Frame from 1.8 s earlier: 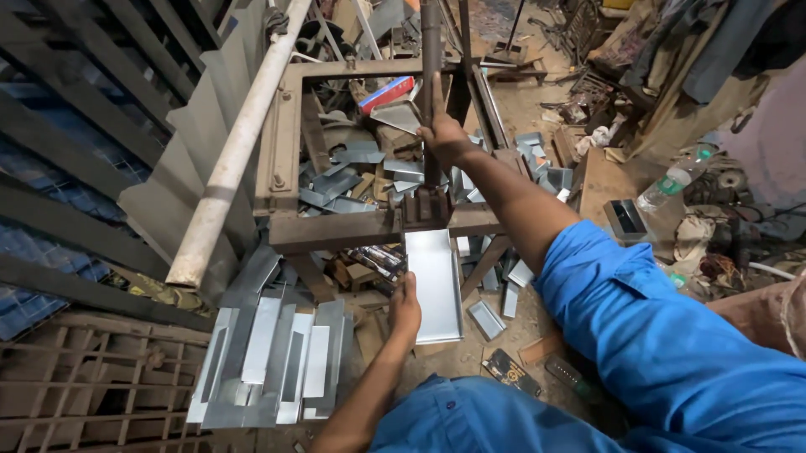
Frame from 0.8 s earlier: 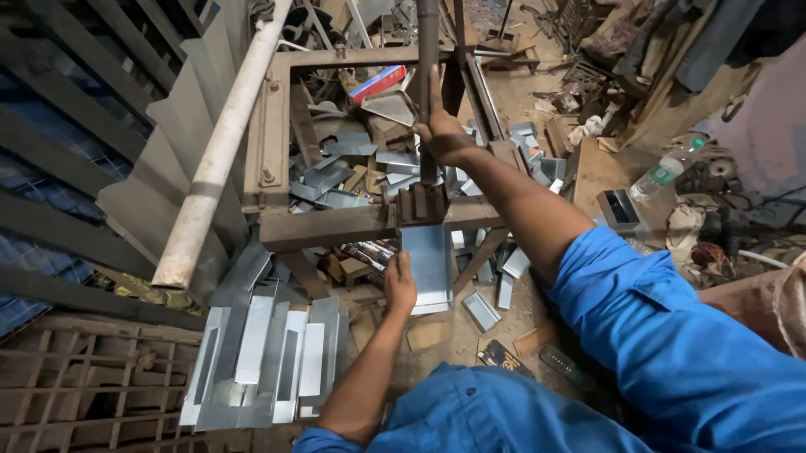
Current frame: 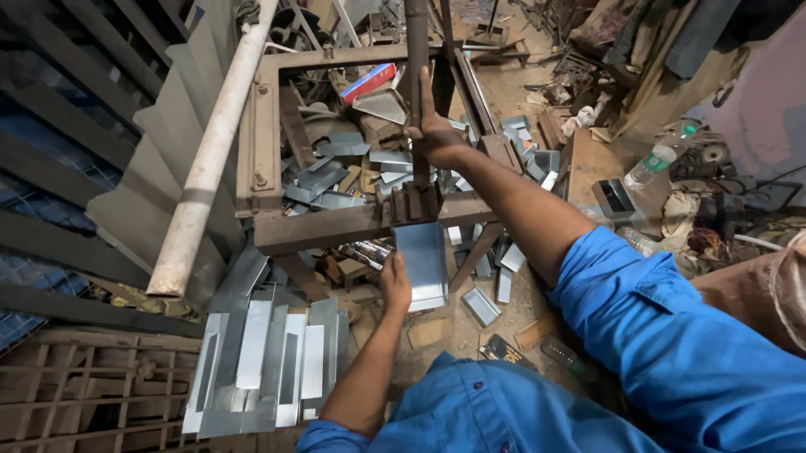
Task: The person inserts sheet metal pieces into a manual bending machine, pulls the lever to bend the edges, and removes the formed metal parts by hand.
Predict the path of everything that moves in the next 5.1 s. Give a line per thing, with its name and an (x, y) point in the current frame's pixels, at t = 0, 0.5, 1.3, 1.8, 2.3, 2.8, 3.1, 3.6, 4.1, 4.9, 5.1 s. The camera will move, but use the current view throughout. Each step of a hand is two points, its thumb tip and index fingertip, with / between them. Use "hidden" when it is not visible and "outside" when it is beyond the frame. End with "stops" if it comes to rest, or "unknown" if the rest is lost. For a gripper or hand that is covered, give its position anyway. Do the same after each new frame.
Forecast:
galvanized sheet metal tray: (422, 266) (419, 267) (419, 267) (416, 270) (470, 374) (470, 374) (470, 374) (470, 374) (432, 284) (426, 254) (426, 254)
rusty pipe lever of the bending machine: (418, 83) (416, 82) (431, 108) (428, 118) (424, 127) (449, 217) (452, 259) (444, 262) (448, 213) (441, 143) (440, 136)
left hand: (397, 255)/(403, 254) (396, 256)/(402, 257) (398, 257)/(387, 254) (394, 255)/(393, 255) (418, 37)/(415, 31) (494, 205)/(482, 204) (509, 282)/(505, 267) (509, 312)/(504, 289) (500, 198)/(485, 199) (475, 58)/(467, 69) (466, 30)/(467, 53)
right hand: (406, 130)/(432, 75) (403, 133)/(428, 76) (416, 162)/(427, 169) (426, 19)/(417, 35) (443, 33)/(420, 52) (450, 187)/(441, 168) (477, 260)/(447, 254) (473, 286)/(449, 261) (418, 318)/(409, 288) (418, 283)/(414, 277) (415, 279)/(414, 268)

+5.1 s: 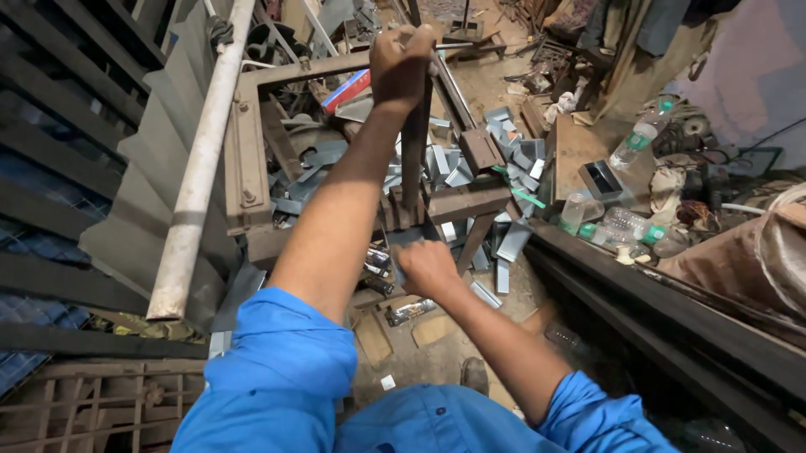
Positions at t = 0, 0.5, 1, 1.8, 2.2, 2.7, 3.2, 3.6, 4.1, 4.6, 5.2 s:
galvanized sheet metal tray: (409, 247) (411, 236) (408, 228) (403, 232) (405, 233) (391, 245) (462, 329) (507, 330) (560, 332) (538, 219) hidden
rusty pipe lever of the bending machine: (416, 132) (414, 124) (415, 121) (414, 121) (414, 123) (407, 122) (417, 154) (433, 247) (434, 247) (435, 252) (439, 268)
left hand: (428, 27)/(432, 50) (414, 7)/(399, 31) (417, 8)/(406, 31) (419, 8)/(410, 25) (417, 9)/(406, 30) (408, 7)/(400, 33) (443, 79)/(438, 100) (487, 295)/(473, 280) (477, 298)/(465, 287) (477, 305)/(464, 294) (436, 328)/(417, 289)
right hand: (409, 273)/(408, 262) (409, 271)/(407, 257) (409, 276)/(406, 255) (406, 272)/(398, 241) (411, 273)/(397, 240) (403, 300)/(388, 273) (465, 357)/(475, 323) (541, 428)/(555, 398) (578, 330)/(580, 304) (527, 230)/(531, 209) (476, 309)/(458, 270)

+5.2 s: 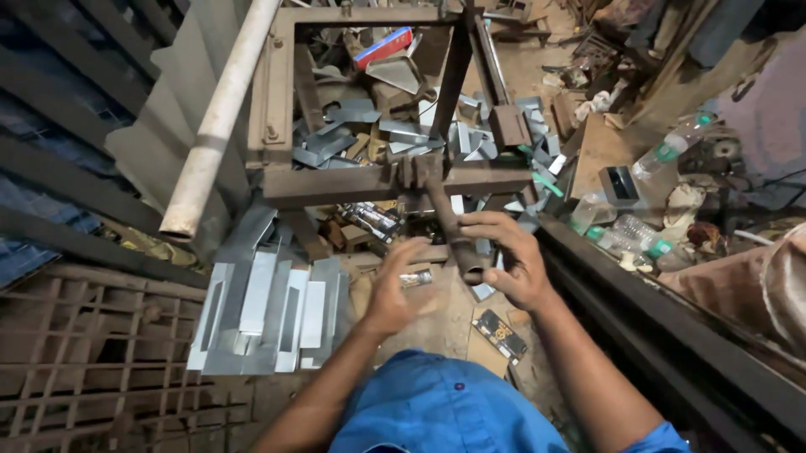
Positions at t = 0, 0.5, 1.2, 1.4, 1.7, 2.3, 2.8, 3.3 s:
rusty pipe lever of the bending machine: (451, 229) (424, 228) stops
left hand: (434, 290)/(422, 250) (250, 325)/(229, 311) (235, 335)/(209, 325) (239, 331)/(219, 320) (253, 324)/(229, 312) (262, 327)/(228, 308) (262, 321)/(231, 306) (316, 334)/(314, 310)
right hand: (481, 274)/(469, 234) (433, 258)/(433, 264) (449, 250)/(443, 260) (449, 248)/(443, 257) (451, 247)/(444, 257) (451, 247)/(444, 256) (452, 247)/(445, 254) (449, 253)/(445, 261)

